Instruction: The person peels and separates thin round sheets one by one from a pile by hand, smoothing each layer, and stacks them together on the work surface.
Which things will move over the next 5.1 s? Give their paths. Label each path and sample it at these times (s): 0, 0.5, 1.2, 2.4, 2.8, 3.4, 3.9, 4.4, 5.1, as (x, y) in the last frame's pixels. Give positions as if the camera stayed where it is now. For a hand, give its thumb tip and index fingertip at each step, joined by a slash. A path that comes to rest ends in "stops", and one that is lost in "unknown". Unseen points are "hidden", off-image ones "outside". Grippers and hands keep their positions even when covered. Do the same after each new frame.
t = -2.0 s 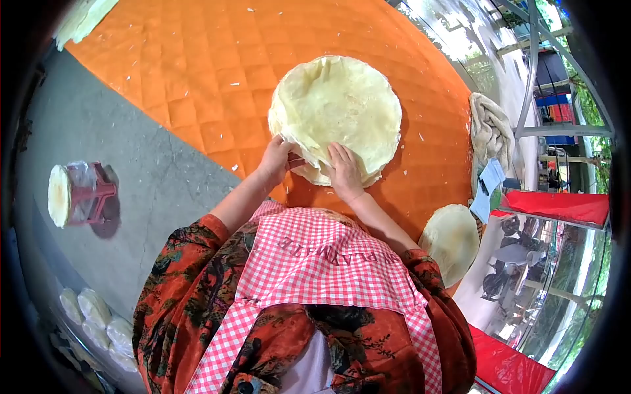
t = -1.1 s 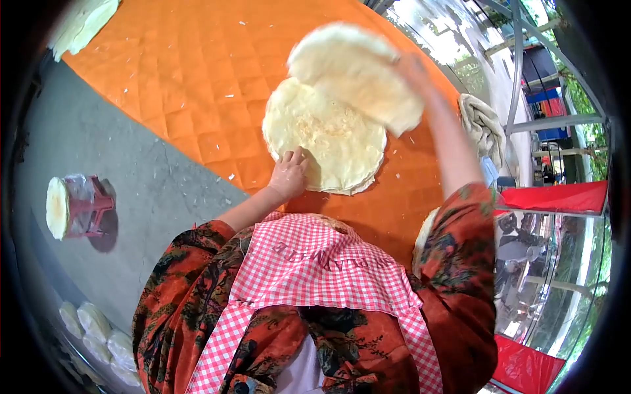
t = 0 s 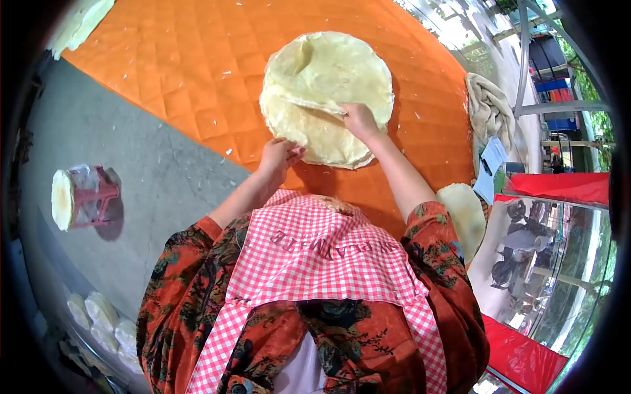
bunch of thin round pale sheets: (328, 79) (328, 96) (326, 87) (327, 95) (326, 96) (328, 96) (328, 93) (327, 99) (372, 18)
left hand: (292, 142)/(294, 140) (296, 140)/(301, 133) (278, 139)/(273, 131) (280, 128)/(290, 127) (286, 128)/(297, 126) (281, 149)/(277, 145) (287, 148)/(282, 142) (293, 137)/(299, 131) (295, 128)/(297, 125)
right hand: (345, 114)/(337, 106) (325, 145)/(325, 130) (343, 130)/(332, 121) (330, 138)/(327, 125) (330, 141)/(331, 128) (339, 135)/(332, 131) (343, 134)/(331, 128) (331, 147)/(328, 132) (420, 20)/(408, 12)

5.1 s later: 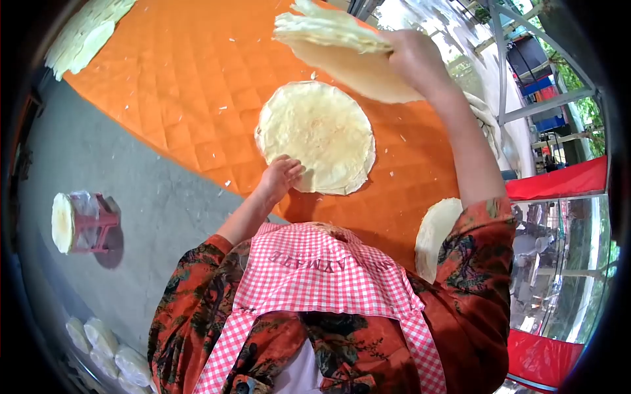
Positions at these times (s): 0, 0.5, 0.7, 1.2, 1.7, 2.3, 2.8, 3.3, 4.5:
bunch of thin round pale sheets: (350, 54) (294, 102) (323, 83) (324, 146) (337, 145) (489, 235) (463, 257) (470, 260) (454, 224)
left hand: (289, 159)/(290, 156) (262, 153)/(279, 152) (257, 146)/(266, 136) (272, 156)/(276, 155) (279, 163)/(278, 153) (438, 202)/(435, 186) (431, 223)/(421, 215) (444, 225)/(439, 220) (305, 187)/(302, 185)
right hand: (392, 51)/(381, 44) (306, 122)/(323, 121) (394, 54)/(384, 42) (376, 147)/(371, 149) (372, 151)/(369, 150) (494, 243)/(495, 233) (459, 273)/(458, 270) (469, 278)/(465, 273) (328, 176)/(321, 164)

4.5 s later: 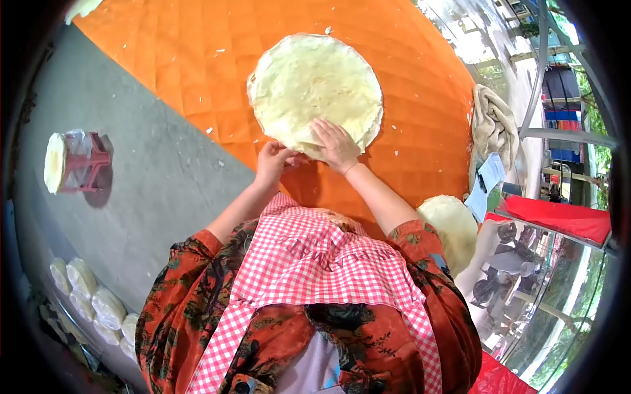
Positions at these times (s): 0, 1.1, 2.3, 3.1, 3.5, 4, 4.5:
left hand: (290, 147)/(287, 145) (292, 141)/(297, 149) (277, 128)/(273, 127) (261, 123)/(265, 118) (260, 109)/(266, 106) (265, 105)/(268, 99) (266, 127)/(273, 127)
right hand: (319, 139)/(314, 124) (309, 148)/(309, 128) (324, 124)/(317, 119) (301, 131)/(292, 119) (291, 128)/(288, 119) (389, 91)/(384, 87) (329, 141)/(335, 123)

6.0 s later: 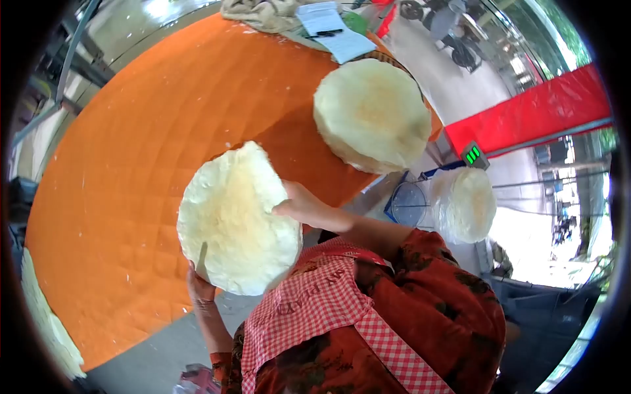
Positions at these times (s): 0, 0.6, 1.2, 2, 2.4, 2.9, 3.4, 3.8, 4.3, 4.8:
small stack of thin round pale sheets: (240, 221) (374, 97) (378, 118) (377, 117) (376, 116) (400, 103) (388, 114) (382, 113) (429, 120) (495, 189)
left hand: (188, 261)/(200, 248) (315, 112)/(312, 109) (341, 123)/(336, 118) (338, 128)/(330, 126) (339, 126)/(331, 125) (330, 134)/(331, 142) (375, 126)/(365, 122) (355, 112)/(355, 112) (420, 90)/(417, 97) (495, 159)/(492, 161)
right hand: (274, 209)/(260, 189) (445, 99)/(437, 83) (427, 121)/(428, 115) (425, 113)/(422, 111) (425, 116)/(426, 112) (442, 97)/(435, 93) (436, 116)/(425, 114) (425, 103)/(416, 106) (467, 135)/(464, 129) (512, 218)/(510, 215)

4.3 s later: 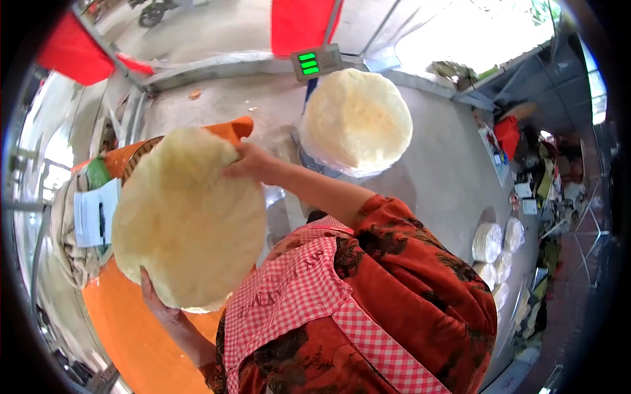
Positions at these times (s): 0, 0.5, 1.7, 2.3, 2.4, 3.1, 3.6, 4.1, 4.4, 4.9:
small stack of thin round pale sheets: (189, 217) (356, 101) (359, 116) (359, 116) (359, 116) (359, 116) (359, 116) (359, 116) (359, 116) hidden
few thin round pale sheets: hidden (198, 205) (198, 205) (198, 205) (198, 205) (179, 233) (179, 252) (183, 246) stops
left hand: (143, 268)/(154, 252) (303, 95)/(307, 93) (332, 94)/(313, 76) (280, 196)/(278, 195) (270, 219)/(266, 218) (179, 266)/(178, 266) (185, 306)/(182, 307) (177, 317)/(172, 326) (214, 237)/(203, 233) (287, 188)/(280, 182)
right hand: (222, 175)/(216, 163) (415, 107)/(410, 102) (427, 128)/(422, 139) (324, 96)/(321, 99) (288, 130)/(285, 133) (154, 188)/(149, 182) (194, 218)/(197, 218) (293, 160)/(294, 156) (353, 156)/(354, 141) (364, 139)/(363, 139)

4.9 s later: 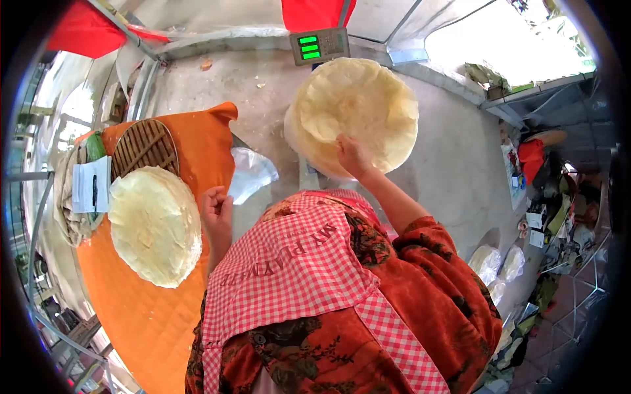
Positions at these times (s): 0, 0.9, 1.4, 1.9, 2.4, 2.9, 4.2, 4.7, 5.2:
thin round pale sheet: (357, 114) (154, 143) (121, 237) (145, 239) (129, 248) (140, 242) (61, 183) (246, 38) (360, 98)
left hand: (229, 197)/(223, 190) (213, 171)/(259, 171) (135, 287)/(142, 260) (144, 280)/(145, 266) (132, 289)/(133, 277) (149, 287)/(150, 275) (158, 289)/(150, 292) (161, 210)/(159, 204) (278, 125)/(302, 132)
right hand: (340, 146)/(339, 145) (205, 115)/(186, 106) (141, 261)/(135, 258) (167, 189)/(167, 188) (131, 209)/(128, 199) (142, 200)/(142, 193) (37, 139)/(42, 132) outside (410, 125)/(398, 118)

